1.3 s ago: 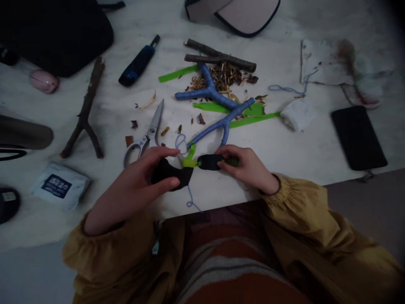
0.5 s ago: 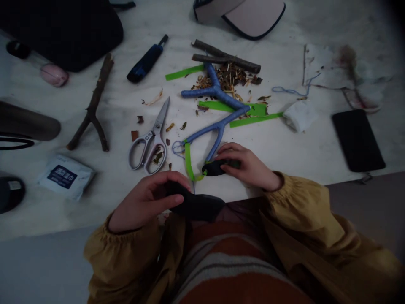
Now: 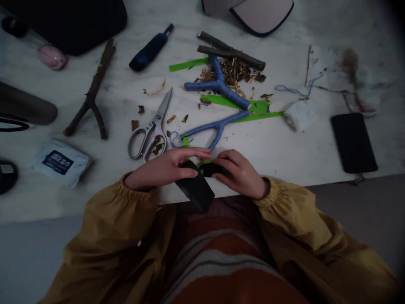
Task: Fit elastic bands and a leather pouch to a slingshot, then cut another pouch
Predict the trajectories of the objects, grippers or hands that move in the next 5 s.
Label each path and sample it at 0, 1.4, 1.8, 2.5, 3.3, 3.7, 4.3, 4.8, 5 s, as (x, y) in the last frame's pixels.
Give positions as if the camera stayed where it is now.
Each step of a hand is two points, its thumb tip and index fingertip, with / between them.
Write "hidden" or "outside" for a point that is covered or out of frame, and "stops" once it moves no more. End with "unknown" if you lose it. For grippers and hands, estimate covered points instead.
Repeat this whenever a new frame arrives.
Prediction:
black leather strip: (197, 191) (177, 202) (183, 205) (208, 177) (209, 178) (209, 179) (212, 178) stops
thin blue slingshot with green bands and black pouch: (220, 125) (228, 110) stops
left hand: (199, 175)/(212, 160) (178, 190)/(196, 181) (179, 202)/(186, 178) (201, 175)/(196, 159) (201, 181)/(196, 163) (196, 185)/(196, 171) (196, 185)/(193, 174) (196, 186)/(193, 177) (196, 188)/(193, 179)
right hand: (214, 176)/(211, 163) (220, 178)/(213, 178) (219, 182)/(209, 169) (219, 177)/(217, 171) (218, 190)/(220, 175) (226, 184)/(225, 179) (230, 185)/(233, 172) (233, 184)/(236, 174) (234, 186)/(233, 174)

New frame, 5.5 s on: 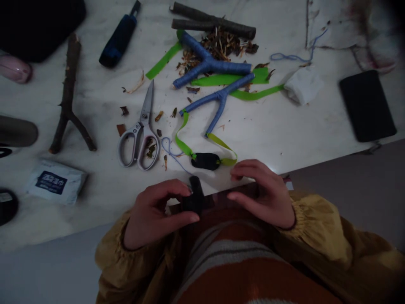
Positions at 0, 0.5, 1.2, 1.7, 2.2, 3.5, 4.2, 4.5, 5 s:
black leather strip: (193, 198) (224, 185) (208, 161) (208, 160) (208, 162) (211, 181) (209, 158) (207, 158) (205, 158)
left hand: (198, 215)/(191, 197) (212, 207)/(205, 173) (198, 162)/(192, 152) (198, 164)/(194, 156) (200, 169)/(195, 161) (205, 185)/(203, 179) (200, 161)/(196, 155) (200, 162)/(196, 156) (193, 161)/(191, 158)
right hand: (228, 201)/(227, 179) (231, 198)/(233, 185) (218, 166)/(216, 152) (213, 169)/(214, 150) (219, 169)/(217, 151) (230, 180)/(223, 176) (220, 154)/(214, 151) (219, 156)/(214, 151) (216, 160)/(215, 149)

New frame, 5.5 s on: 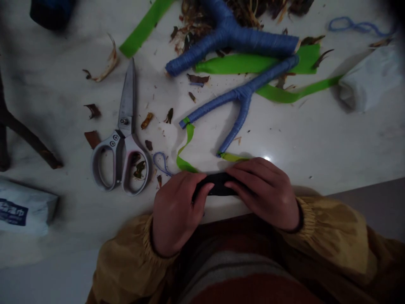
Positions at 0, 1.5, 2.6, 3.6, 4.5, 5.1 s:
black leather strip: (218, 185) (224, 193) (255, 211) (265, 220) (279, 261) (253, 245)
thin blue slingshot with green bands and black pouch: (245, 92) (244, 94) (256, 108) (263, 109) (271, 114) (269, 117)
left hand: (212, 185)/(206, 178) (210, 206)/(219, 207) (224, 232)/(244, 246) (221, 234)/(241, 246) (233, 247)/(251, 264) (248, 245)/(247, 215)
right hand: (228, 185)/(226, 172) (237, 197)/(233, 205) (244, 209)/(247, 190) (250, 224)/(246, 200) (284, 239)/(271, 224) (274, 220)/(269, 216)

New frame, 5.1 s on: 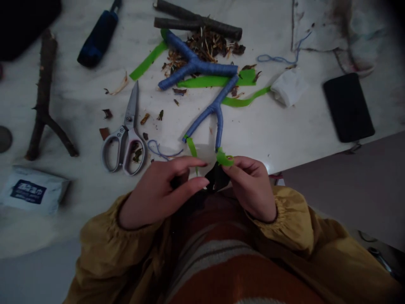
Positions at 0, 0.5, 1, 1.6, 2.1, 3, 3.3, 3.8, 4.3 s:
black leather strip: (209, 182) (202, 200) (200, 202) (212, 198) (218, 177) (218, 190) (217, 180) (213, 188) (215, 205)
thin blue slingshot with green bands and black pouch: (216, 106) (218, 108) (214, 111) (212, 112) (216, 114) (221, 113) stops
left hand: (202, 177)/(206, 165) (205, 167)/(206, 175) (203, 168)/(205, 179) (208, 173)/(208, 182) (218, 179)/(216, 179) (217, 177)/(221, 177) (211, 182)/(221, 176) (218, 177)/(224, 179) (217, 176)/(222, 178)
right hand: (221, 165)/(221, 166) (224, 162)/(230, 176) (221, 165)/(231, 175) (222, 175)/(222, 165) (224, 168)/(221, 165) (229, 167)/(227, 175) (231, 167)/(228, 176) (225, 170)/(224, 169) (226, 169)/(224, 163)

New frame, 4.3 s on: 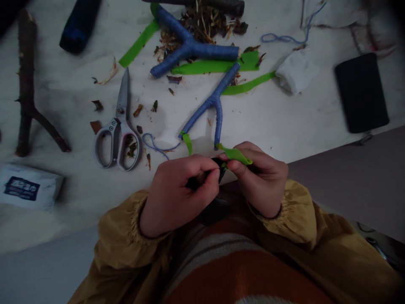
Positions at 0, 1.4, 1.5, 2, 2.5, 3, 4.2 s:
black leather strip: (212, 203) (191, 184) (149, 163) (126, 162) (123, 162) (205, 221) (198, 178)
left hand: (214, 171)/(220, 173) (177, 136)/(193, 148) (129, 120)/(171, 139) (50, 141)/(150, 136) (43, 155)/(145, 146) (238, 279)/(215, 157) (160, 180)/(165, 174)
right hand: (225, 163)/(222, 157) (219, 164)/(223, 156) (219, 153)/(226, 149) (224, 139)/(230, 136) (227, 139)/(238, 127) (211, 259)/(201, 189) (200, 192)/(209, 166)

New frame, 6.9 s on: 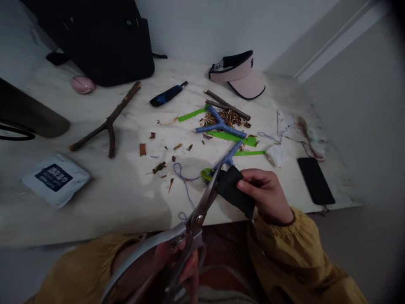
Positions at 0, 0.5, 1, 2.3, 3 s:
black leather strip: (235, 191) (240, 189) (245, 191) (241, 159) (213, 213)
silver scissors: hidden hidden (200, 224) (173, 173) (201, 164)
right hand: (234, 184)/(234, 180) (237, 182)/(236, 182) (238, 185)/(236, 186) (248, 155)/(262, 149) (223, 237)/(209, 196)

